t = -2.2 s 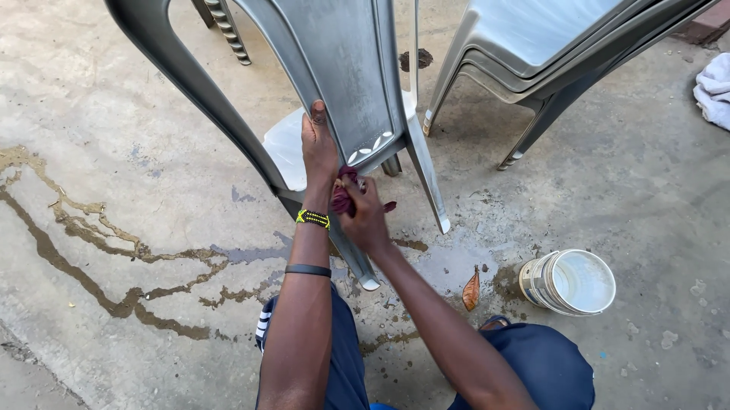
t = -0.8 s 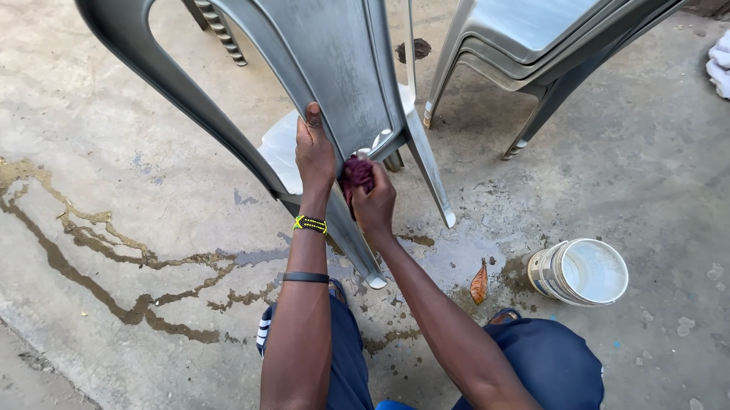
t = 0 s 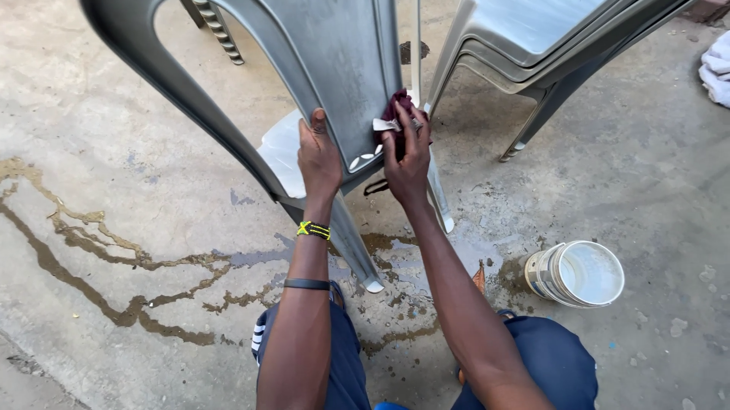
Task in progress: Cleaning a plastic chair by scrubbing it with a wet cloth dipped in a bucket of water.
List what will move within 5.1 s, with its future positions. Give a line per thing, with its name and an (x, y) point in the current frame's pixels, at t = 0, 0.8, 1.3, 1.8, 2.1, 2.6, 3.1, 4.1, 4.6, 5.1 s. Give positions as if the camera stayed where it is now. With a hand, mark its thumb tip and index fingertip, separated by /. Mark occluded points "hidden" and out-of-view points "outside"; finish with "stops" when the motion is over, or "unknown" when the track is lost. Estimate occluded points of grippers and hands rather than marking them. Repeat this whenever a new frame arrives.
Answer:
grey plastic chair: (344, 100) (331, 98) (341, 99) (343, 98) (343, 99) (345, 97) (347, 99) (474, 127) (642, 164) (656, 134)
maroon cloth: (396, 120) (379, 31) (421, 183) (425, 132) (424, 143) (428, 148) (430, 150) (524, 230) (626, 276) (644, 247)
left hand: (319, 109)/(329, 126) (310, 112)/(320, 129) (306, 109)/(320, 128) (305, 111)/(321, 133) (310, 110)/(326, 133) (308, 111)/(325, 133) (312, 113)/(327, 134) (420, 142)/(425, 167) (604, 150)/(590, 173) (619, 135)/(606, 149)
right hand: (389, 131)/(398, 103) (373, 51)/(370, 1) (418, 185)/(407, 162) (420, 136)/(432, 116) (424, 146)/(429, 128) (428, 155)/(438, 138) (432, 158)/(441, 141) (518, 224)/(536, 212) (635, 263)/(647, 257) (649, 241)/(663, 238)

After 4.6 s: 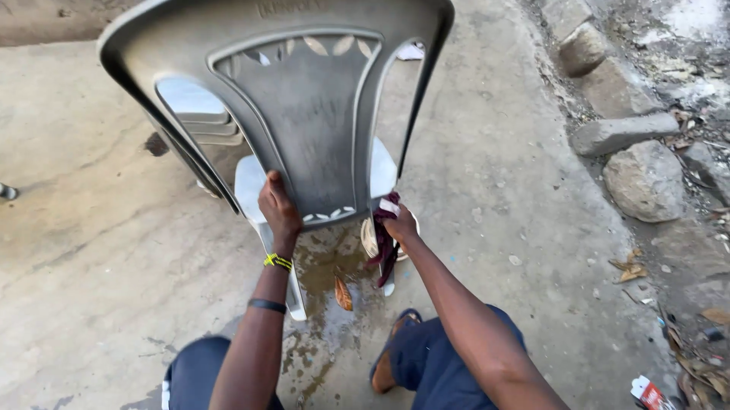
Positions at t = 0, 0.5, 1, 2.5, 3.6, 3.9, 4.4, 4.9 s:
grey plastic chair: (319, 157) (318, 130) (320, 141) (328, 140) (318, 144) (318, 143) (314, 126) (314, 132)
maroon cloth: (386, 225) (384, 198) (387, 185) (392, 171) (362, 145) (365, 126) (310, 117) (304, 81)
left hand: (267, 174)/(283, 189) (281, 152)/(292, 161) (284, 148)/(296, 144) (289, 142)/(300, 147) (290, 138)/(301, 146) (290, 140)/(306, 142) (294, 145)/(303, 139) (292, 149)/(304, 144)
right hand: (379, 216)/(390, 203) (381, 194)/(392, 183) (384, 194)/(394, 187) (384, 179)/(394, 167) (333, 166)/(341, 147) (357, 136)/(359, 117) (313, 139)/(288, 107) (313, 103)/(283, 56)

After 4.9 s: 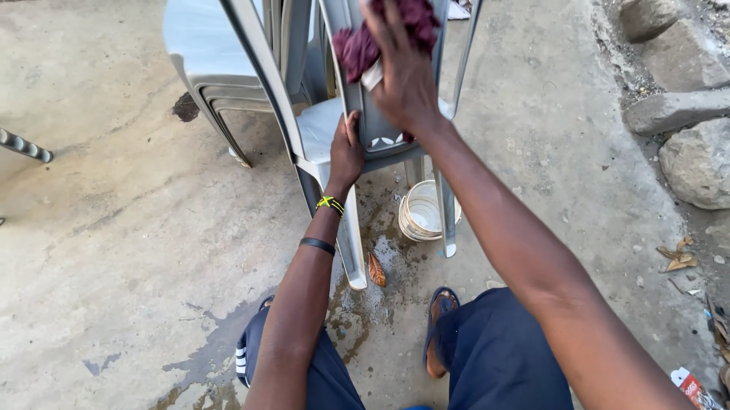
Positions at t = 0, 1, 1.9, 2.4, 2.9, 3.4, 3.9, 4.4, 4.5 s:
maroon cloth: (382, 40) (408, 43) (421, 125) (436, 152) (440, 148) (398, 174) (401, 170) (378, 185) (392, 180)
right hand: (386, 67)/(365, 8) (399, 69)/(406, 14) (428, 129)/(431, 112) (439, 156)/(432, 165) (438, 152)/(447, 148) (399, 169)/(413, 163) (405, 159)/(419, 157) (396, 188)/(393, 156) (408, 182)/(413, 149)

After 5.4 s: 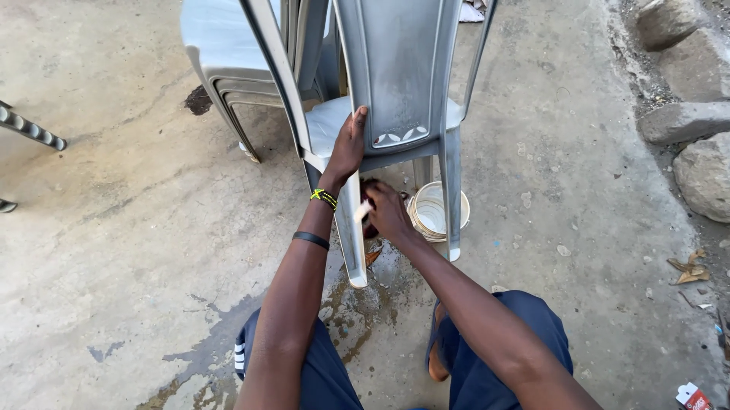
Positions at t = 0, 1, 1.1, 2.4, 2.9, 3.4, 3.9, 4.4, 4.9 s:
grey plastic chair: (390, 97) (379, 101) (377, 101) (377, 104) (381, 104) (380, 108) stops
maroon cloth: (370, 207) (368, 192) (366, 193) (332, 177) (338, 181) (353, 255) (339, 220) (357, 275) (357, 276)
left hand: (362, 106)/(368, 101) (306, 113)/(306, 111) (304, 115)/(278, 105) (318, 122)/(275, 85) (318, 122)/(279, 84) (319, 116)/(275, 83) stops
right hand: (370, 203)/(362, 186) (363, 188)/(366, 180) (360, 188)/(365, 182) (340, 217)/(328, 170) (336, 216)/(334, 170) (352, 283)/(349, 250) (346, 254)/(344, 211) (341, 295)/(357, 271) (350, 299)/(358, 279)

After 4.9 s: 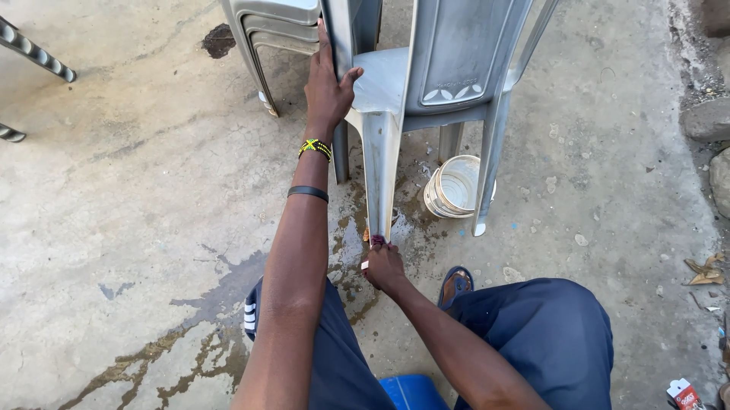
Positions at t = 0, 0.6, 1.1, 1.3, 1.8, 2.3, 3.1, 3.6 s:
grey plastic chair: (431, 68) (432, 69) (441, 56) (457, 53) (465, 58) (466, 58) (458, 54) (453, 56)
maroon cloth: (376, 245) (373, 241) (497, 141) (500, 127) (489, 162) (472, 199) (463, 236) (514, 156)
left hand: (359, 67)/(318, 19) (360, 70)/(318, 21) (359, 64)/(321, 23) (445, 53)/(401, 18) (446, 40)/(427, 53) (432, 41)/(417, 58) (422, 37)/(408, 54) (422, 48)/(413, 56)
right hand: (368, 267)/(377, 248) (385, 261)/(365, 236) (520, 139)/(506, 121) (520, 116)/(518, 107) (498, 158)/(509, 156) (480, 190)/(485, 188) (467, 232)/(466, 238) (518, 156)/(520, 140)

